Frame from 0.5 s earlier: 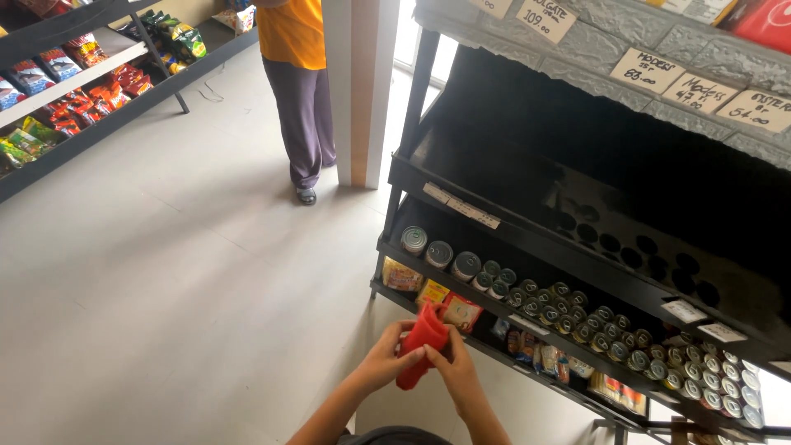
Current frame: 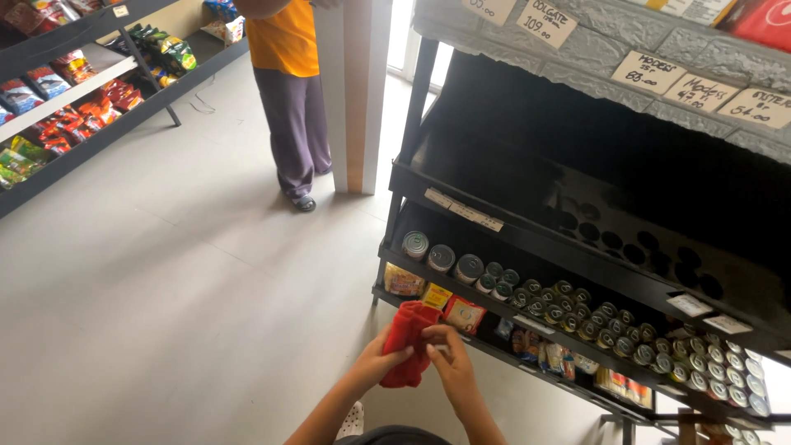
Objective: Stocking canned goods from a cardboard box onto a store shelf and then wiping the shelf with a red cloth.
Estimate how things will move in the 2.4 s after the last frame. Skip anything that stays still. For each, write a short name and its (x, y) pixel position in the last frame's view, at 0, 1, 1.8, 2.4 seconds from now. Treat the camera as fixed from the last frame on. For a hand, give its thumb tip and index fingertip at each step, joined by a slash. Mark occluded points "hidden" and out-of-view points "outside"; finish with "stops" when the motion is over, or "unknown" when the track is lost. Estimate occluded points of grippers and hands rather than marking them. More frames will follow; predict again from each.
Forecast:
red cloth: (408, 342) (486, 382) (551, 232) (548, 142)
left hand: (408, 352)/(409, 332) (476, 386)/(481, 374) (538, 250)/(545, 225) (533, 145)/(537, 139)
right hand: (430, 351)/(426, 334) (499, 389)/(508, 378) (648, 285)/(646, 272) (591, 205)/(594, 187)

